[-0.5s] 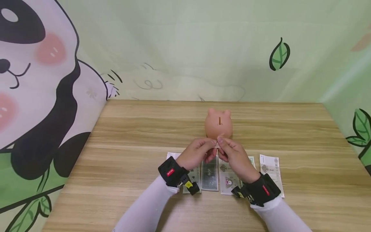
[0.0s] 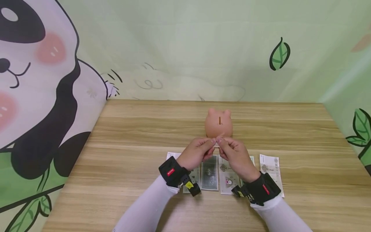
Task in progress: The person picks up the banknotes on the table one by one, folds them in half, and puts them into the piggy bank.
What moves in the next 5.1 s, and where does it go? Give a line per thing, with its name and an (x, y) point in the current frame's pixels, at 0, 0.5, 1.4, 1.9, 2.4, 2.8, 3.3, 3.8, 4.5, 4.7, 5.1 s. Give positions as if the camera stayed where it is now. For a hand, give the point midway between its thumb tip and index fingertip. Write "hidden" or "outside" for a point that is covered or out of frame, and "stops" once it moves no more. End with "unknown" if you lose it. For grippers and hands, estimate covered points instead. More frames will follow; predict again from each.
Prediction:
folded pale banknote: (217, 144) (214, 140) (214, 141) (215, 139) (217, 139) (217, 138) (234, 128) (229, 119) (227, 115) (225, 116) (223, 120)
left hand: (208, 144) (203, 142) (205, 140) (211, 141) (212, 139) (212, 138) (215, 135) stops
right hand: (215, 143) (218, 139) (215, 140) (214, 138) (216, 138) (218, 137) (229, 128) (224, 116) (218, 114) (217, 116) (213, 120)

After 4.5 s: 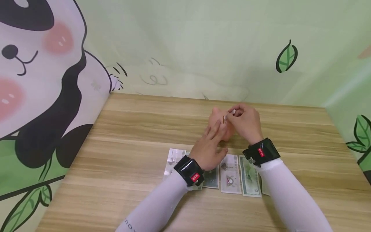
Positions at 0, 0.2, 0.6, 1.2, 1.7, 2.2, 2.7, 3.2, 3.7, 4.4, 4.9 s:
pale pink cartoon banknote: (265, 187) (265, 187) (265, 187) (265, 187) (265, 187) (265, 187) (265, 187) (265, 187) (265, 187) (277, 177) (278, 178)
right hand: (223, 114) (222, 115) (217, 119) (219, 118) (219, 119) (224, 123) (231, 132) (245, 141) (274, 157) (282, 168) (280, 167)

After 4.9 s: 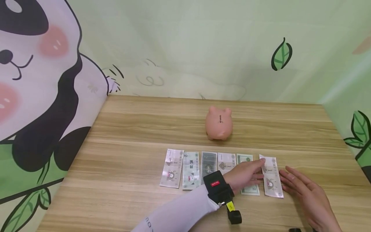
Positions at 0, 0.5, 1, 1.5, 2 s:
pale pink cartoon banknote: (271, 176) (272, 176) (251, 161) (220, 136) (215, 124)
left hand: (256, 158) (258, 159) (243, 149) (215, 128) (206, 122)
right hand: (277, 165) (275, 164) (261, 155) (237, 134) (223, 124)

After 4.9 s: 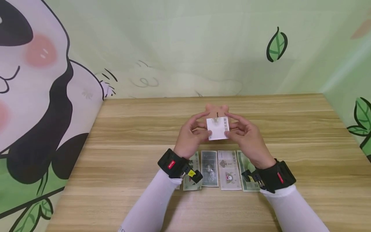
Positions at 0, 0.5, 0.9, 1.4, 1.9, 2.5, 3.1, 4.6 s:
left hand: (205, 122) (208, 126) (208, 127) (208, 128) (208, 127) (209, 129) (209, 127) (209, 136)
right hand: (221, 123) (220, 125) (219, 127) (219, 128) (220, 126) (219, 128) (219, 128) (214, 133)

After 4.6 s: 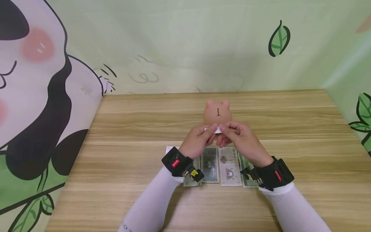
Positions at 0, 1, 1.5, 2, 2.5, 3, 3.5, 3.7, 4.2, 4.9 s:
pale pink cartoon banknote: (216, 130) (219, 131) (218, 132) (216, 130) (221, 130) (219, 127) (219, 126) (223, 125) (237, 120) (233, 113)
left hand: (210, 132) (208, 132) (214, 135) (212, 134) (211, 132) (208, 130) (208, 130) (208, 130) (214, 123) (217, 129)
right hand: (214, 130) (218, 132) (219, 132) (217, 132) (222, 129) (221, 130) (220, 129) (220, 128) (232, 121) (228, 109)

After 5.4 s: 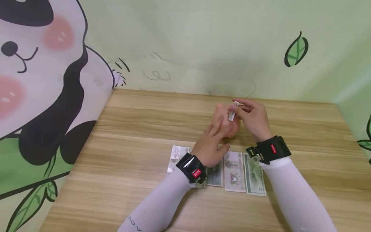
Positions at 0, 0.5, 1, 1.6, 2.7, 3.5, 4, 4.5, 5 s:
right hand: (226, 104) (223, 104) (223, 102) (223, 108) (224, 116) (225, 118) (225, 118) (226, 120) (216, 132)

